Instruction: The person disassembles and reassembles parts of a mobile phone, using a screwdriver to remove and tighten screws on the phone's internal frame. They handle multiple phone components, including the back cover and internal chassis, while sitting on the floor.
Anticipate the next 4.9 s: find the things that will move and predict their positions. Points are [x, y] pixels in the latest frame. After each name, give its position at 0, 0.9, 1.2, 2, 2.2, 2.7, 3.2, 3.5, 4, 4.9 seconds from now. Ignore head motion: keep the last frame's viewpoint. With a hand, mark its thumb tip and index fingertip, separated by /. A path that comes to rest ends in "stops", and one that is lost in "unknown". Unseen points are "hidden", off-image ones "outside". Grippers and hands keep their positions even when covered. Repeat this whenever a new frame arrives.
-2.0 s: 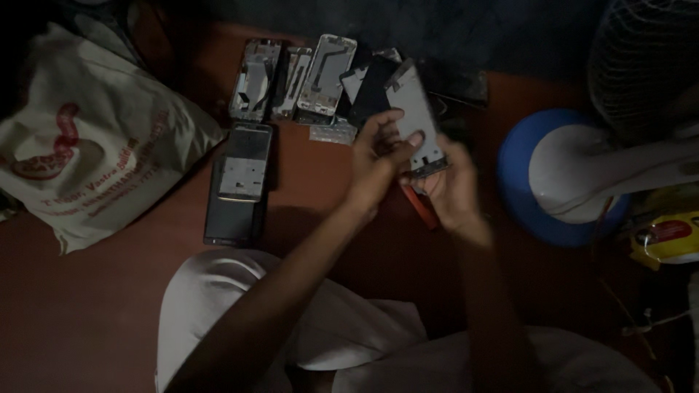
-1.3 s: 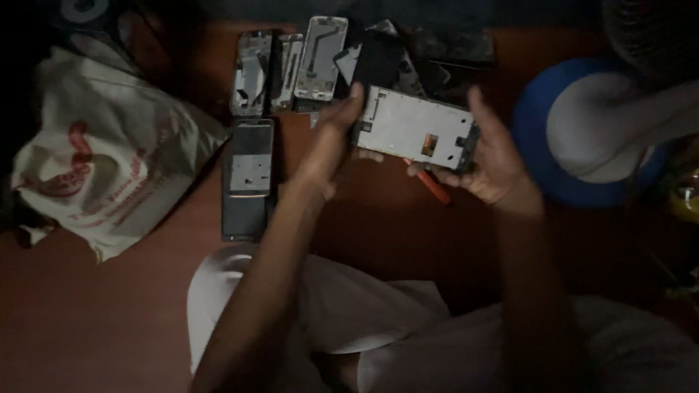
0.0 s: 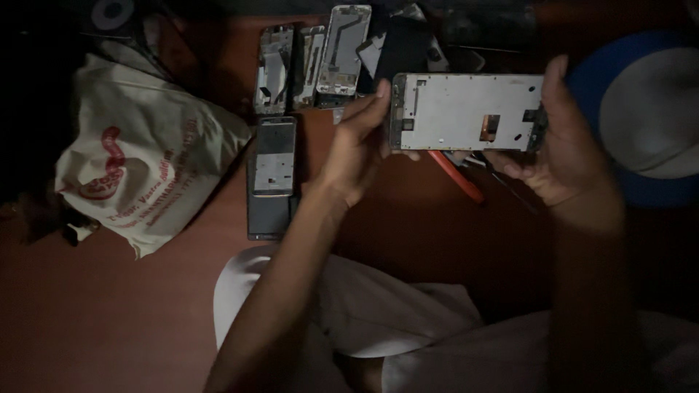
phone chassis with silver metal plate: [467, 112] [379, 119] [347, 152] [318, 141] [325, 142] [338, 142] [338, 139] [336, 141] [330, 140] [332, 136]
silver precision screwdriver: hidden hidden [460, 149] [514, 103] [498, 111] [520, 94] [493, 28] [493, 24] [504, 85] [422, 60]
dark phone cover piece: [464, 61] [464, 61] [464, 61] [461, 115] [459, 104] [480, 87] [453, 42] [450, 34] [464, 92] [395, 35]
left hand: [380, 83]/[419, 107] [332, 89]/[397, 83] [307, 115]/[350, 104] [255, 123]/[316, 97] [262, 121]/[320, 98] [283, 115]/[336, 102] [285, 112]/[332, 100] [284, 114]/[330, 99] [284, 114]/[330, 98] [273, 121]/[330, 95]
right hand: [563, 63]/[488, 108] [476, 125]/[486, 127] [465, 150]/[461, 145] [469, 140]/[502, 117] [459, 141]/[498, 133] [483, 122]/[526, 121] [480, 79]/[497, 27] [476, 75]/[499, 17] [505, 124]/[534, 102] [403, 67]/[433, 52]

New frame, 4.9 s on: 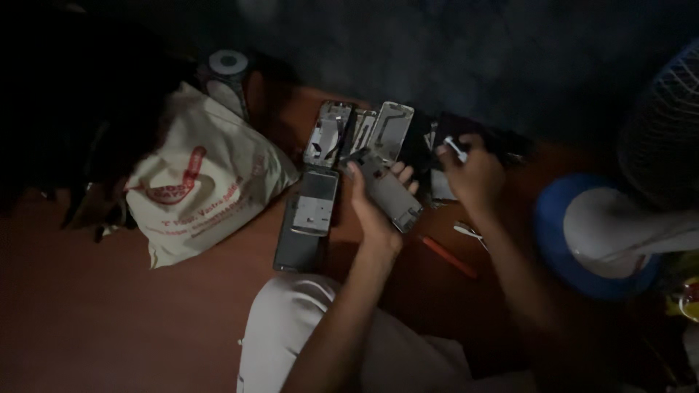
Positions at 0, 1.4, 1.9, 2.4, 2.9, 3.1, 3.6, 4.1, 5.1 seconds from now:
phone chassis with silver metal plate: [386, 190] [438, 220] [439, 221] [436, 221] [437, 221] [437, 220] [443, 226] [438, 230] [436, 232]
silver precision screwdriver: [455, 150] [498, 293] [517, 321] [522, 325] [511, 317] [522, 333] [485, 316] [474, 298] [472, 304]
left hand: [346, 168]/[388, 159] [403, 196]/[459, 190] [405, 198]/[462, 202] [401, 198]/[458, 199] [402, 200]/[457, 197] [401, 199]/[457, 202] [413, 206]/[464, 199] [420, 210]/[443, 200] [405, 215]/[447, 215]
right hand: [442, 151]/[463, 146] [474, 297]/[502, 287] [486, 324]/[515, 322] [490, 328]/[516, 323] [477, 331]/[496, 320] [493, 325]/[503, 330] [452, 330]/[468, 310] [467, 293]/[465, 290] [459, 305]/[461, 301]

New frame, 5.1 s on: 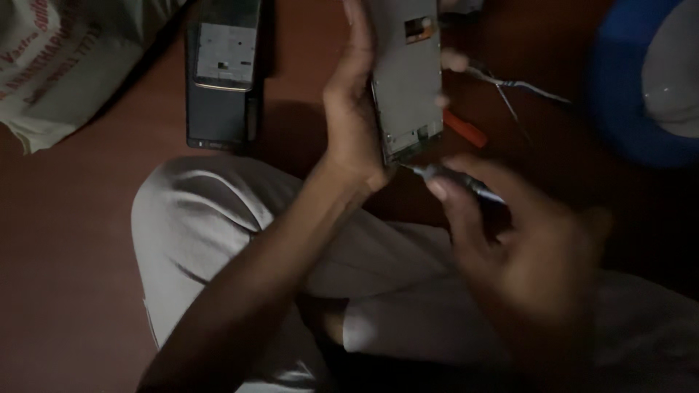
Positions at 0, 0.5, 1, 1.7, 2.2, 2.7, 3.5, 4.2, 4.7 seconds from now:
phone chassis with silver metal plate: [406, 60] [420, 69] [424, 72] [436, 81] [434, 80] [434, 83] [446, 68] outside outside
silver precision screwdriver: [459, 181] [447, 186] [452, 191] [488, 226] [527, 228] [545, 238] [566, 205] [602, 147] [627, 162]
left hand: [343, 27]/[430, 25] [357, 31]/[447, 36] [356, 41]/[455, 34] [366, 42]/[464, 46] [363, 47]/[462, 48] [363, 44]/[466, 50] [414, 90]/[416, 73] [439, 126]/outside [446, 82]/outside
right hand: [435, 185]/[442, 177] [440, 211]/[452, 187] [462, 234]/[470, 240] [440, 243]/[472, 194] [486, 237]/[550, 193] [505, 264]/[531, 237] [438, 154]/[471, 125] [588, 137]/[612, 119] [601, 158]/[647, 157]

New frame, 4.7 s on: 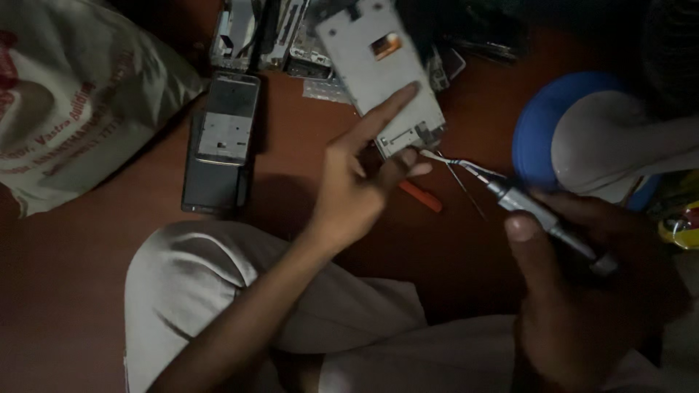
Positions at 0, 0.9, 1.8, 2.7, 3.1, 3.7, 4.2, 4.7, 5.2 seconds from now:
phone chassis with silver metal plate: [379, 72] [418, 83] [418, 92] [417, 92] [419, 90] [420, 91] [419, 99] [423, 81] [425, 71]
silver precision screwdriver: [540, 215] [505, 213] [501, 218] [501, 216] [498, 216] [498, 215] [481, 216] [482, 186] [485, 182]
left hand: [410, 153]/[417, 86] [420, 183]/[444, 110] [417, 186]/[440, 115] [420, 180]/[439, 119] [420, 180]/[439, 119] [422, 178]/[440, 120] [401, 186]/[442, 123] [411, 173]/[453, 103] [417, 156]/[451, 91]
right hand: [521, 212]/[554, 211] [484, 207]/[513, 203] [478, 211]/[512, 207] [479, 208]/[514, 208] [479, 207]/[509, 206] [478, 209]/[511, 209] [464, 210]/[484, 196] [467, 188]/[488, 161] [461, 166]/[464, 162]

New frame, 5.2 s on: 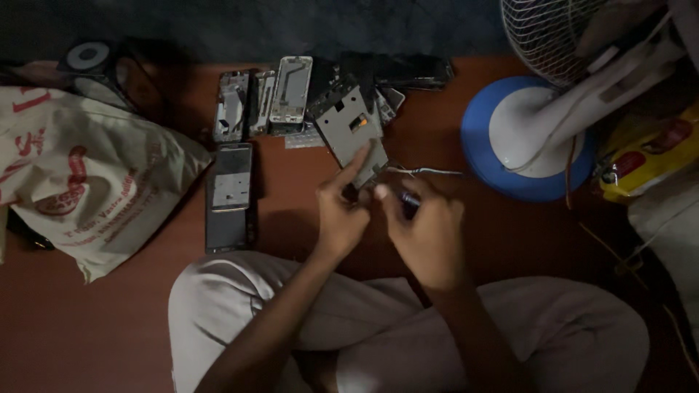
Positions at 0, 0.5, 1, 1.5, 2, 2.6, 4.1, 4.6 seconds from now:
phone chassis with silver metal plate: [348, 133] [349, 133] [339, 126] [317, 124] [313, 166] [312, 219] [285, 187] [287, 187]
silver precision screwdriver: [406, 198] [406, 196] [394, 190] [377, 193] [384, 216] [372, 283] [370, 239] [344, 229]
left hand: [363, 191]/[367, 142] [363, 193]/[370, 144] [351, 191]/[354, 141] [334, 190]/[335, 143] [340, 222]/[334, 176] [333, 279]/[332, 233] [326, 238]/[311, 201] [330, 238]/[313, 197]
right hand: [384, 190]/[389, 187] [393, 188]/[400, 181] [383, 190]/[388, 176] [371, 202]/[376, 190] [370, 213]/[401, 222] [369, 279]/[374, 273] [358, 239]/[366, 233] [350, 240]/[344, 229]

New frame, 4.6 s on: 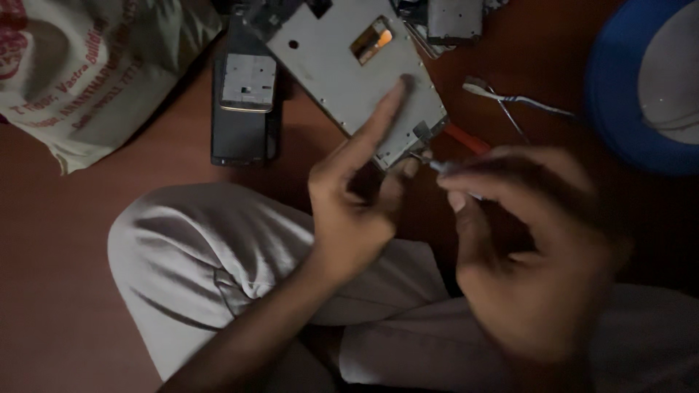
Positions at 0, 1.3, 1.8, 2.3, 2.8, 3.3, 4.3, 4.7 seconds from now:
phone chassis with silver metal plate: [349, 68] [355, 70] [354, 74] [358, 77] [353, 79] [357, 83] [342, 78] [349, 80]
silver precision screwdriver: [450, 170] [502, 179] [490, 180] [460, 174] [457, 173] [448, 171] [470, 182] [479, 186]
left hand: [400, 170]/[395, 97] [400, 171]/[395, 98] [404, 168]/[397, 97] [389, 171]/[392, 109] [382, 175]/[384, 108] [394, 169]/[388, 109] [402, 166]/[381, 103] [403, 170]/[385, 107]
right hand: [454, 192]/[454, 172] [469, 171]/[495, 145] [462, 174]/[485, 160] [449, 176]/[454, 160] [440, 168]/[449, 150] [443, 176]/[448, 168] [431, 199]/[466, 154] [444, 189]/[470, 163]

